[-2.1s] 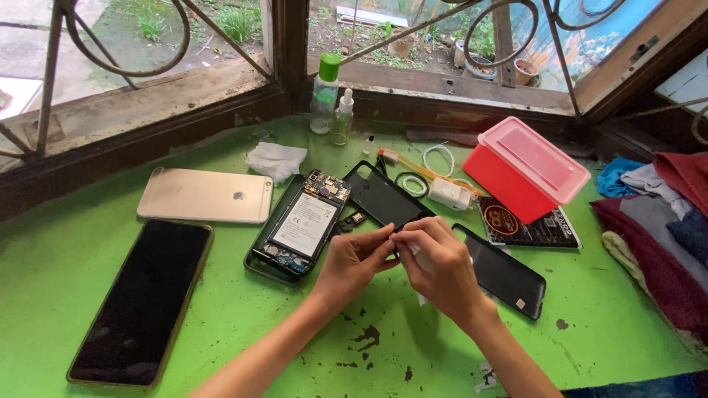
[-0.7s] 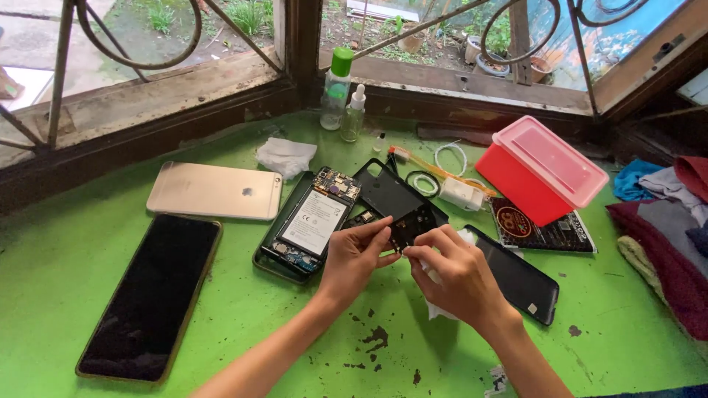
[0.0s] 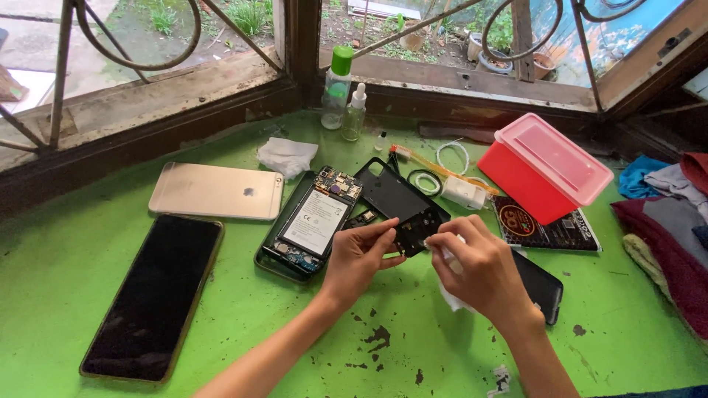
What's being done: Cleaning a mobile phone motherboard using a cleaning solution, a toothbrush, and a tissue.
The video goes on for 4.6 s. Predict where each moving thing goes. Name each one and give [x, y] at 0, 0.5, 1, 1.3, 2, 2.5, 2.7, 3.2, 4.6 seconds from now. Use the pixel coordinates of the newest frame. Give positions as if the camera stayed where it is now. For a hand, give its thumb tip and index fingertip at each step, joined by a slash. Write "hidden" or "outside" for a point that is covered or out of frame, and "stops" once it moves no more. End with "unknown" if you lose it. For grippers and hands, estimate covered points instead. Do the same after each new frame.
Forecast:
white tissue: [451, 282] [461, 266] [445, 229] [342, 150] [264, 132] stops
black plastic motherboard cover: [418, 231] [418, 228] [404, 230] [413, 234] [414, 233] [417, 238] [418, 239] [420, 235] [407, 234]
left hand: [394, 235]/[398, 218] [391, 233]/[394, 217] [394, 233]/[396, 220] [392, 233]/[396, 221] [392, 232]/[396, 218] [393, 231]/[399, 219] [392, 231]/[399, 219] [407, 241]/[403, 210] [416, 263]/[402, 213]
right hand: [431, 247]/[432, 251] [447, 238]/[442, 238] [467, 200]/[461, 191] [340, 112]/[344, 98] [423, 218]/[410, 199] [419, 261]/[412, 216] [420, 262]/[415, 217] [419, 256]/[416, 216] [399, 268]/[403, 215]

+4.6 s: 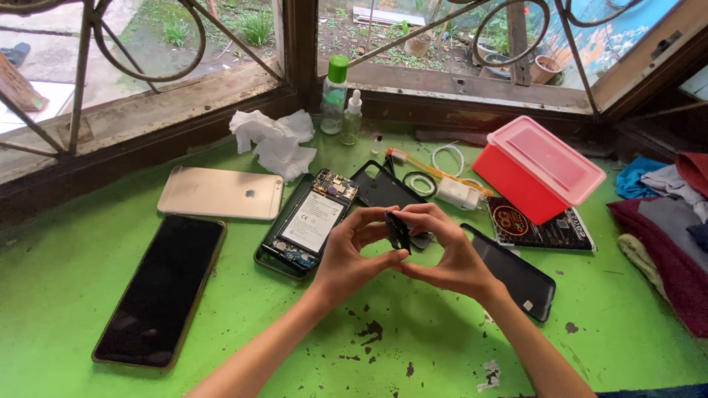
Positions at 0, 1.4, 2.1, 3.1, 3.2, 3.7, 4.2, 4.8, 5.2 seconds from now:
black plastic motherboard cover: [398, 232] [390, 238] [369, 246] [369, 248] [368, 248] [368, 249] [368, 248] [368, 249] [363, 254]
left hand: [407, 260]/[394, 212] [393, 267]/[391, 195] [267, 267]/[269, 253] [265, 263]/[271, 263] [263, 260]/[270, 260] [280, 245]/[288, 240] [290, 267]/[299, 255] [289, 265]/[295, 258] [276, 264]/[283, 235]
right hand: [391, 265]/[395, 214] [393, 258]/[393, 218] [376, 268]/[377, 234] [376, 267]/[375, 242] [376, 268]/[375, 243] [377, 269]/[375, 243] [376, 269]/[375, 244] [375, 270]/[375, 244] [371, 245]/[371, 225]

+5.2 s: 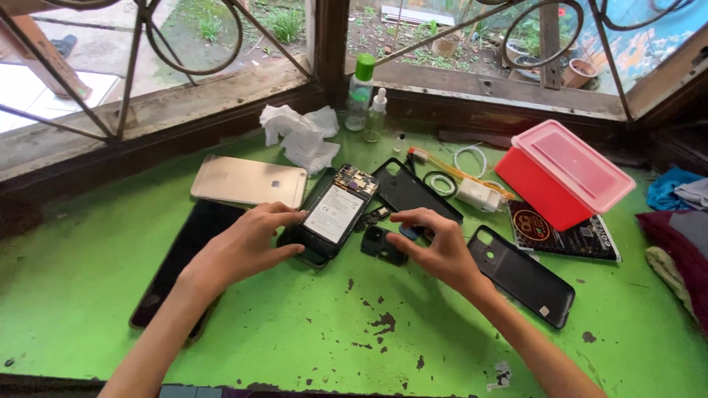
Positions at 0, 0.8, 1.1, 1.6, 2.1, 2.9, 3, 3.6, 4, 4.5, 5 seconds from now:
opened phone with exposed battery: [334, 213] [337, 210] [338, 201] [401, 210] [402, 217] [396, 223] stops
small black speaker cover strip: [317, 244] [328, 245] [330, 237] [400, 249] [404, 259] [398, 262] [398, 262] [395, 260] stops
left hand: [297, 252]/[304, 225] [324, 244]/[317, 217] [330, 233]/[326, 205] [393, 244]/[385, 209] [397, 253]/[390, 211] [396, 257]/[383, 201] [397, 256]/[383, 202] [396, 255]/[382, 198] [394, 257]/[383, 197] [394, 257]/[382, 197] [400, 260]/[383, 201]
right hand: [389, 240]/[390, 220] [354, 221]/[378, 186] [353, 208]/[372, 188] [421, 211]/[419, 193] [422, 220]/[416, 197] [421, 263]/[418, 199] [421, 264]/[417, 199] [421, 264]/[421, 198] [422, 266]/[428, 189] [420, 271]/[427, 196] [418, 270]/[424, 199]

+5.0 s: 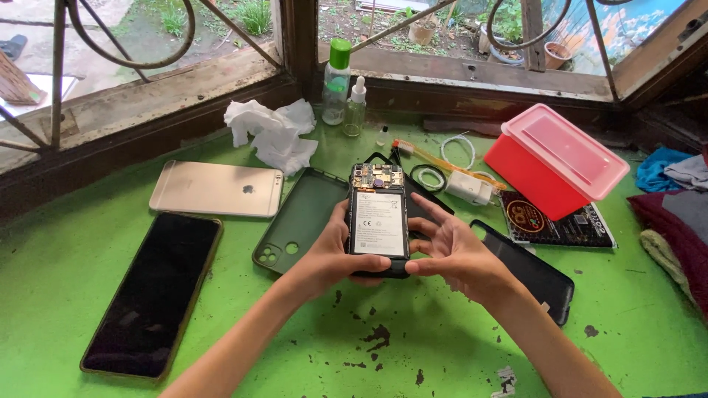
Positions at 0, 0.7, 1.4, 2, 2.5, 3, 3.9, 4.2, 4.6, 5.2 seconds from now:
small black screwdriver: hidden hidden hidden hidden hidden hidden [437, 245] [430, 255] [428, 256] [422, 261]
right hand: [410, 273]/[411, 194] [410, 261]/[410, 200] [409, 270]/[412, 200] [405, 272]/[408, 200] [406, 274]/[412, 198] [427, 232]/[424, 217] [437, 257]/[448, 226] [431, 260]/[438, 243] [429, 262]/[435, 246] [420, 265]/[427, 255]

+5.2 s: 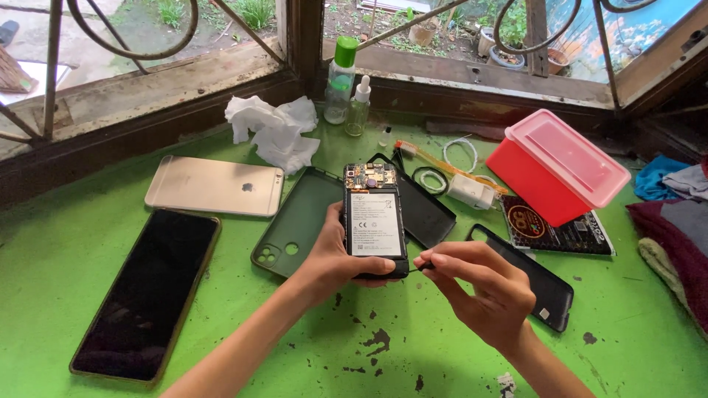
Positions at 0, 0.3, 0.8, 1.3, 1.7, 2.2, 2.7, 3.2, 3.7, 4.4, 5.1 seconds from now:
small black screwdriver: [426, 266] [423, 270] [424, 272] [422, 277] [427, 275] [428, 274] [431, 275] [435, 274] [427, 276] [437, 278] [430, 279]
right hand: [425, 271]/[433, 261] [423, 277]/[430, 265] [423, 297]/[429, 264] [423, 281]/[428, 274] [438, 277]/[439, 279] [440, 272]/[441, 282] [444, 276]/[455, 291] [430, 286]/[455, 281] [427, 275]/[443, 262] [422, 291]/[451, 289] [426, 286]/[445, 270]

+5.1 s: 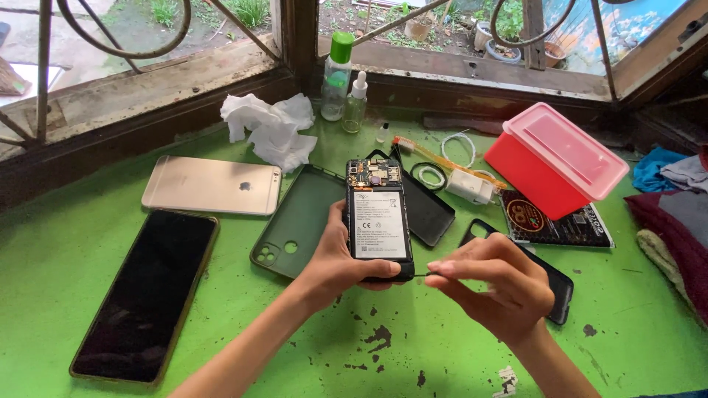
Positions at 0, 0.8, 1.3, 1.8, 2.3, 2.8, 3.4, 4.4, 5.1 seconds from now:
opened phone with exposed battery: [378, 222] [382, 232] stops
small black screwdriver: [429, 274] [430, 251] [427, 247] [431, 255] [432, 263] [430, 275] [439, 270] stops
small black speaker cover strip: [386, 272] [388, 279] [389, 279] [389, 282] stops
left hand: [398, 269]/[364, 207] [396, 271]/[377, 220] stops
right hand: [425, 281]/[444, 265] [426, 268]/[438, 232] [425, 265]/[435, 233] [419, 274]/[437, 247] [436, 266]/[440, 234] [430, 275]/[453, 272] [424, 279]/[456, 273] [430, 276]/[443, 261] [426, 275]/[446, 256]

